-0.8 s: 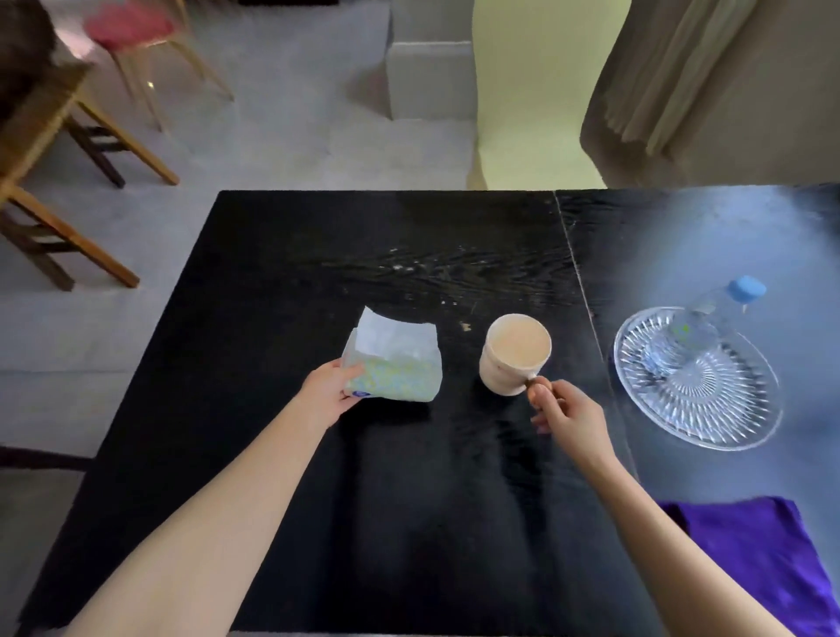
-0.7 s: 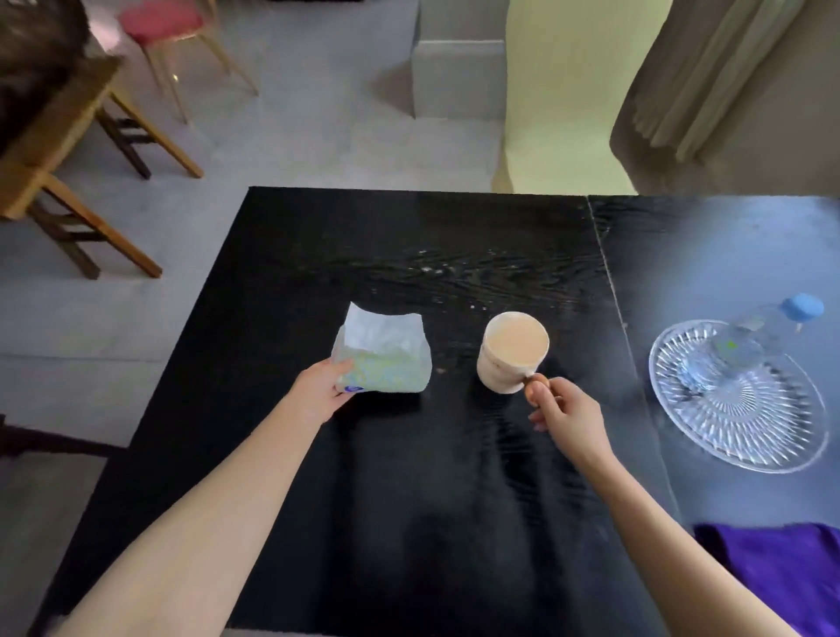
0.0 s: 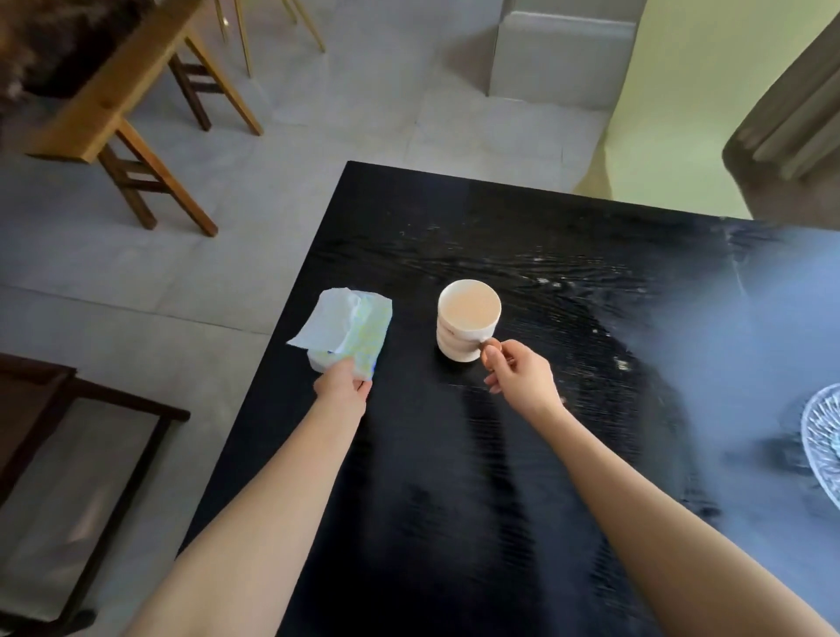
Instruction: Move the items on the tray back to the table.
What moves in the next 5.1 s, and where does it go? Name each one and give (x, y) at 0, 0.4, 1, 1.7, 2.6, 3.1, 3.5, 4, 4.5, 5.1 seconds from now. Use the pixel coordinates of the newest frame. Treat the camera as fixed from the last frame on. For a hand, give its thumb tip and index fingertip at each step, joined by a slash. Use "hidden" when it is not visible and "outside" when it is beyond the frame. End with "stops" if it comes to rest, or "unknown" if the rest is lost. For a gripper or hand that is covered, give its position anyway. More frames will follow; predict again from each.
white mug with orange handle: (466, 319) (435, 308) (439, 300) (430, 302) stops
clear water bottle with blue cap: outside outside outside outside outside outside outside (725, 360) (478, 364) (433, 354)
round clear patterned tray: (827, 443) (827, 443) (827, 443) (827, 443) (827, 443) (817, 456) (812, 434) (673, 372) (554, 372) (553, 380)
left hand: (358, 360)/(349, 358) (372, 368)/(361, 368) (384, 370)/(375, 380) (659, 427)/(630, 413) outside outside outside (751, 388)/(704, 332) (498, 386)/(473, 344) (450, 374)/(417, 339)
right hand: (492, 348)/(487, 365) (465, 328)/(463, 342) (475, 322)/(483, 318) (724, 444)/(746, 472) outside outside outside (833, 436)/(838, 424) (648, 418)/(654, 416) (619, 436)/(632, 444)

